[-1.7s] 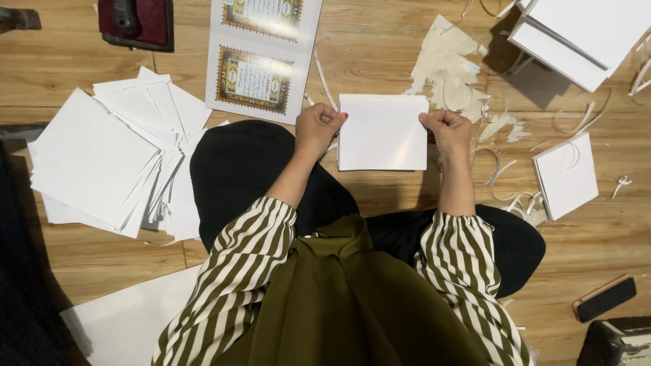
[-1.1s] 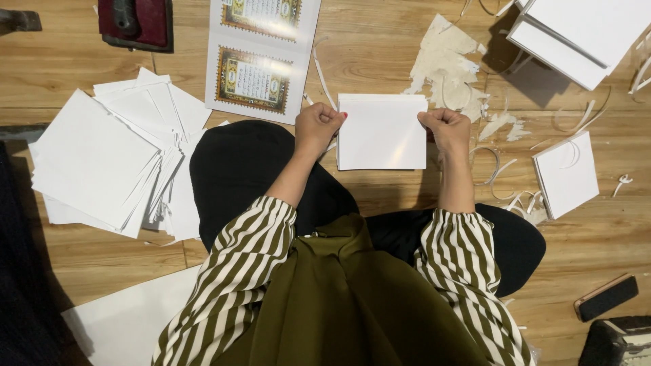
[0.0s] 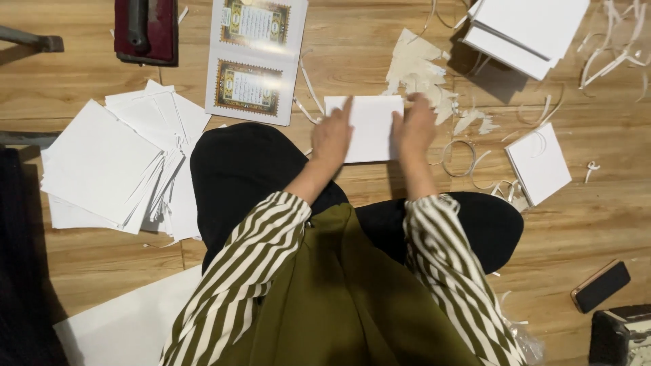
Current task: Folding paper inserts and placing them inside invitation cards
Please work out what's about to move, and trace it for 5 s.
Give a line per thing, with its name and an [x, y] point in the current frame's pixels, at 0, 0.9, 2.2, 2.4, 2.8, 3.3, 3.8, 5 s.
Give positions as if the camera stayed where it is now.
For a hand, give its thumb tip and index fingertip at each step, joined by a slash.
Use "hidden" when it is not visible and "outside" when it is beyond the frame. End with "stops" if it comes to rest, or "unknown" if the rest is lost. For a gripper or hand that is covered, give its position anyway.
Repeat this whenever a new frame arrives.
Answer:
folded white paper insert: [364, 129] [367, 128] [386, 139] [388, 140] [566, 25] [467, 72] stops
paper insert with ornate printed panels: [253, 55] [253, 55] [253, 55] [253, 55] [253, 55] [253, 55] [243, 34] [394, 138]
gold-bordered invitation card: hidden hidden [368, 99] [368, 99] [371, 120] [366, 110] [368, 116] [374, 131]
left hand: [349, 127]/[348, 97] [356, 143]/[327, 93] [334, 154]/[340, 135] [339, 145]/[339, 129] [329, 123]/[320, 104] [331, 129]/[324, 102] [265, 72]/[225, 40] [318, 137]/[317, 119]
right hand: [394, 115]/[409, 99] [370, 120]/[404, 94] [410, 142]/[421, 143] [419, 145]/[424, 142] [618, 40]/[611, 35] [398, 109]/[408, 105] [391, 124]/[411, 110] [402, 133]/[412, 117]

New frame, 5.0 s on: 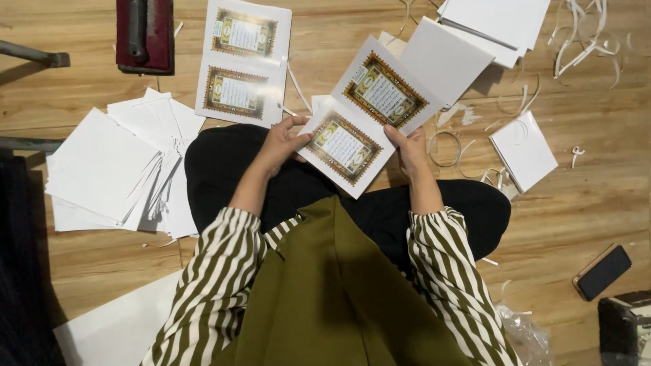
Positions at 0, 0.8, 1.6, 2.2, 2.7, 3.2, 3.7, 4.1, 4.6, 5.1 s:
paper insert with ornate printed panels: [366, 119] [368, 130] [342, 179] [341, 171] [336, 179] [337, 179] [337, 180] [337, 180] [341, 175] [352, 156]
left hand: [309, 136]/[308, 121] [295, 114]/[325, 133] [327, 154]/[325, 144] [324, 156]/[319, 152] [328, 165]/[327, 143] [328, 165]/[327, 144] [328, 167]/[327, 146] [327, 168]/[328, 143] [326, 164]/[326, 152] [334, 131]/[331, 134]
right hand: [384, 127]/[393, 114] [388, 136]/[391, 130] [361, 160]/[360, 145] [366, 147]/[369, 145] [330, 116]/[330, 118] [329, 115]/[329, 114] [332, 119]/[332, 122] [334, 120]/[336, 115] [530, 135]/[543, 130] [385, 141]/[390, 140]

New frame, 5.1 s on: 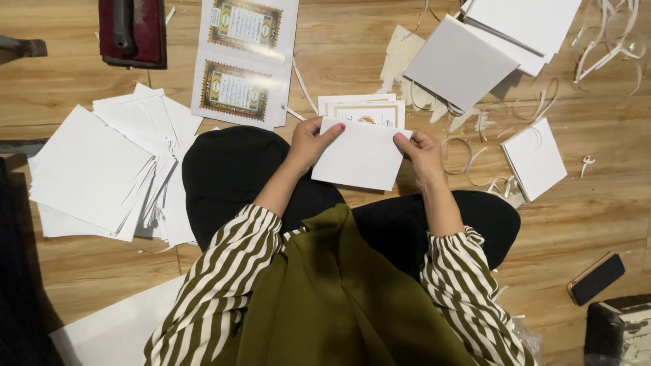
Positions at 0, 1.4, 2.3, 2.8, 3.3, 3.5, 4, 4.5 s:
paper insert with ornate printed panels: [360, 155] [369, 136] stops
left hand: [343, 127]/[339, 129] [333, 118]/[331, 123] stops
right hand: [398, 137]/[403, 135] [403, 111]/[407, 115] [401, 114]/[405, 117] stops

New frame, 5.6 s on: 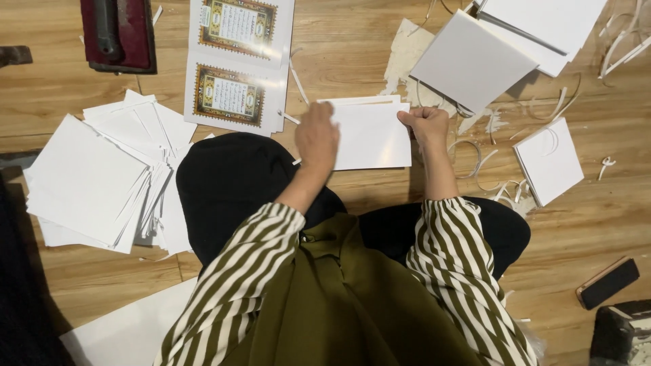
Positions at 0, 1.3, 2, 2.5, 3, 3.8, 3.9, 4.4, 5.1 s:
folded white paper insert: [473, 62] [473, 62] [473, 62] [473, 62] [501, 35] outside outside outside hidden
paper insert with ornate printed panels: [369, 136] [401, 219] [399, 175] [523, 173] [531, 99] outside outside outside outside
stack of gold-bordered invitation cards: hidden hidden [363, 117] [371, 130] [370, 127] [373, 124] [374, 122] [371, 120] [367, 124]
left hand: [333, 123]/[331, 111] [354, 162]/[331, 111] [344, 172]/[347, 137] [340, 152]/[324, 115] [341, 144]/[323, 112] [341, 139]/[324, 109] [342, 138]/[324, 106] [339, 136]/[321, 103] [313, 114]/[295, 83]
right hand: [402, 115]/[409, 119] [392, 133]/[433, 105] [410, 129]/[428, 124] [502, 106]/[523, 104] [512, 81]/[539, 81] outside [563, 10]/outside [571, 23]/outside [362, 169]/[367, 133]

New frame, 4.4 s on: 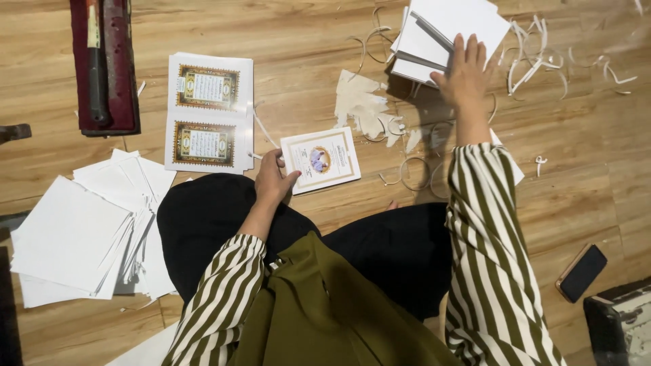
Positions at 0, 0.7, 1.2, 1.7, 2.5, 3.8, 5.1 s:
paper insert with ornate printed panels: [460, 23] [470, 47] stops
paper insert with ornate printed panels: [206, 114] [206, 114] [206, 121] [203, 120] [188, 120] [307, 192] [347, 240]
left hand: [297, 175]/[279, 153] [272, 159]/[255, 138] [247, 170]/[210, 129] [239, 183]/[221, 131] [222, 150]/[223, 154] [286, 175]/[284, 166] [349, 233]/[336, 229]
right hand: [433, 72]/[461, 34] [322, 202]/[319, 170] [319, 196]/[317, 166] [317, 193]/[313, 164] [318, 195]/[314, 166] [324, 186]/[318, 180] [349, 241]/[351, 237]

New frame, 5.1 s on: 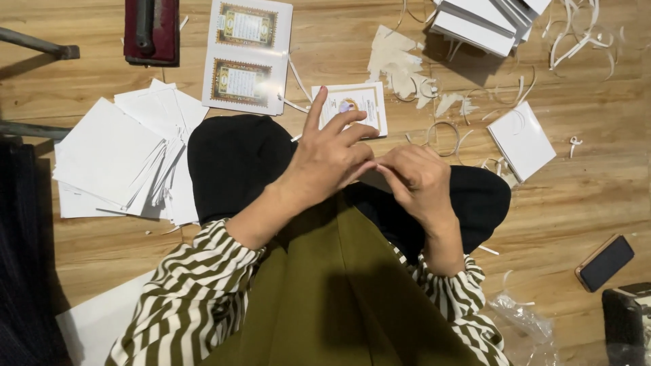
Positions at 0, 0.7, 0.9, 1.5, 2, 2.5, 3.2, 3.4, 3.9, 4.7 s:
paper insert with ornate printed panels: [372, 176] [331, 152] [324, 148] [332, 163] [332, 167] [331, 167] [332, 164] [332, 162] [338, 151] [335, 149]
white tape backing strip: hidden hidden hidden hidden hidden [314, 101] [341, 96] [446, 91] hidden hidden
left hand: [377, 158]/[365, 153] [297, 137]/[289, 136] [291, 126]/[282, 130] [319, 148]/[316, 144] [320, 151]/[316, 145] [319, 152]/[315, 145] [319, 151]/[317, 143] [317, 151]/[317, 144] [319, 137]/[313, 111] [303, 136]/[307, 109]
right hand: [377, 165]/[378, 163] [378, 139]/[376, 143] [369, 135]/[370, 137] [316, 101]/[316, 100] [311, 100]/[311, 101] [311, 100]/[312, 98] [347, 91]/[351, 86] [480, 95]/[480, 94] [381, 135]/[380, 131] [379, 157]/[376, 133]

